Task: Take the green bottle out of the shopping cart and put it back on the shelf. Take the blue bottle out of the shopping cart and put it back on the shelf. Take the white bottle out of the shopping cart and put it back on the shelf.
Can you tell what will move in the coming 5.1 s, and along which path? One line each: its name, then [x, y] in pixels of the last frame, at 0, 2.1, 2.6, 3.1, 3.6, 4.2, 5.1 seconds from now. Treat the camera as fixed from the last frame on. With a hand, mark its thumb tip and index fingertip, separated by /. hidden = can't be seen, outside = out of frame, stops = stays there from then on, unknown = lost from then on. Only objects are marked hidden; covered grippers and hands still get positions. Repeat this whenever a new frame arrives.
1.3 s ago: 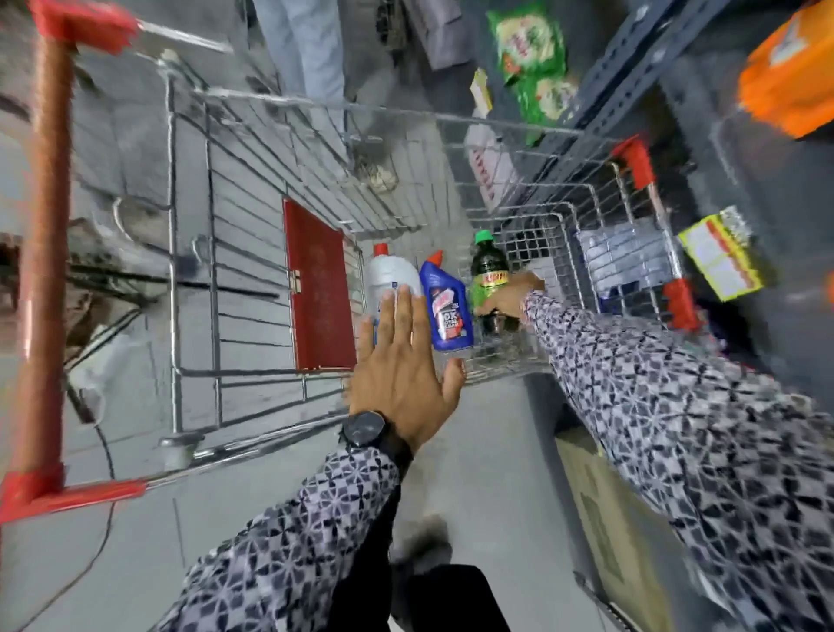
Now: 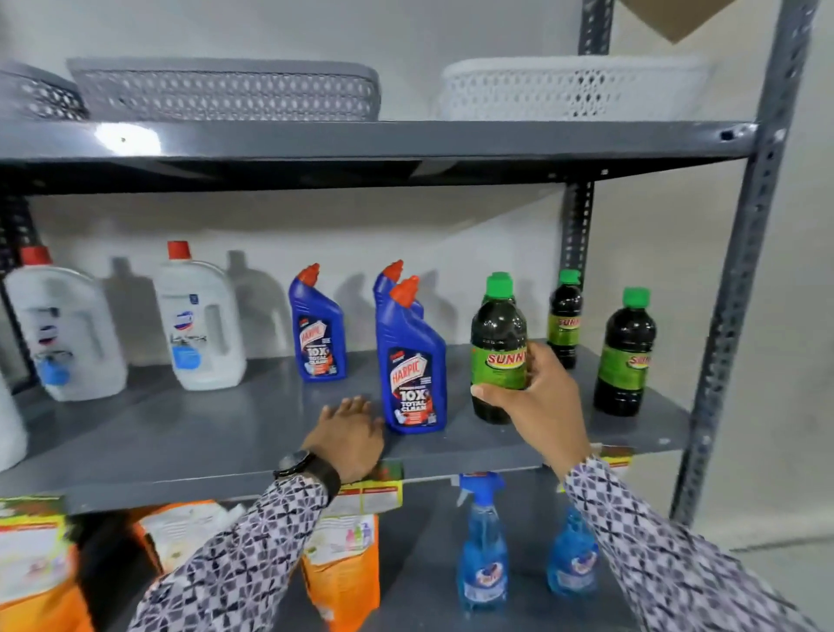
blue Harpic bottle: hidden outside outside [132, 565] [257, 396] [286, 359] hidden
left hand: [376, 423]/[370, 405] outside outside outside/[79, 574] [228, 440]/[218, 395] [265, 391]/[255, 358] outside
right hand: [475, 394]/[507, 357] outside outside [213, 613]/[183, 544] [284, 432]/[289, 374] [303, 390]/[320, 344] outside

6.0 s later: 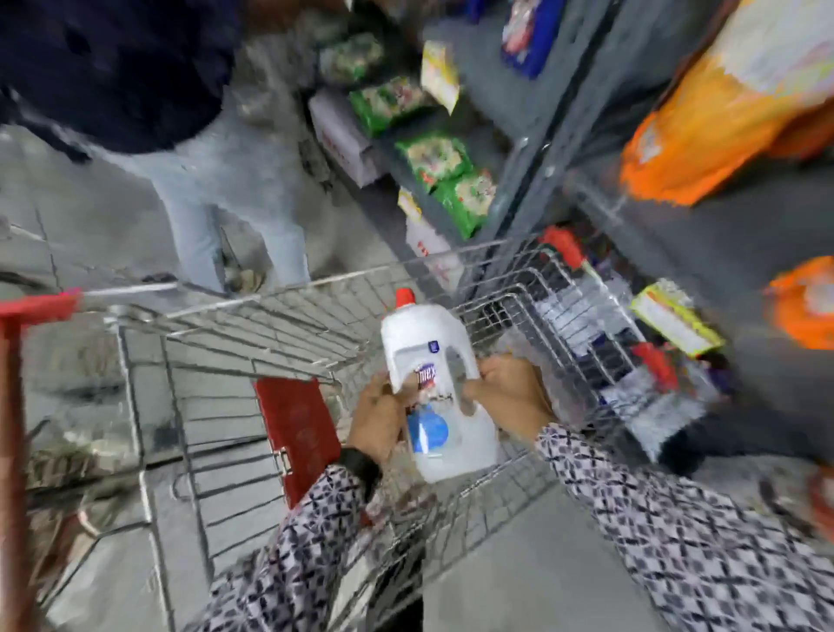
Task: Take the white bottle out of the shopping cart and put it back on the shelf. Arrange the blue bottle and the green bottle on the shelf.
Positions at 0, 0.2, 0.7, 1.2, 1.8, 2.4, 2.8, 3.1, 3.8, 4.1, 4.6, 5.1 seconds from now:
white Domex bottle with red cap: [437, 391] [589, 368] hidden hidden hidden hidden hidden hidden hidden hidden hidden hidden
left hand: [418, 390]/[429, 385] [576, 377]/[577, 341] unknown
right hand: [464, 403]/[465, 403] [654, 384]/[660, 358] unknown

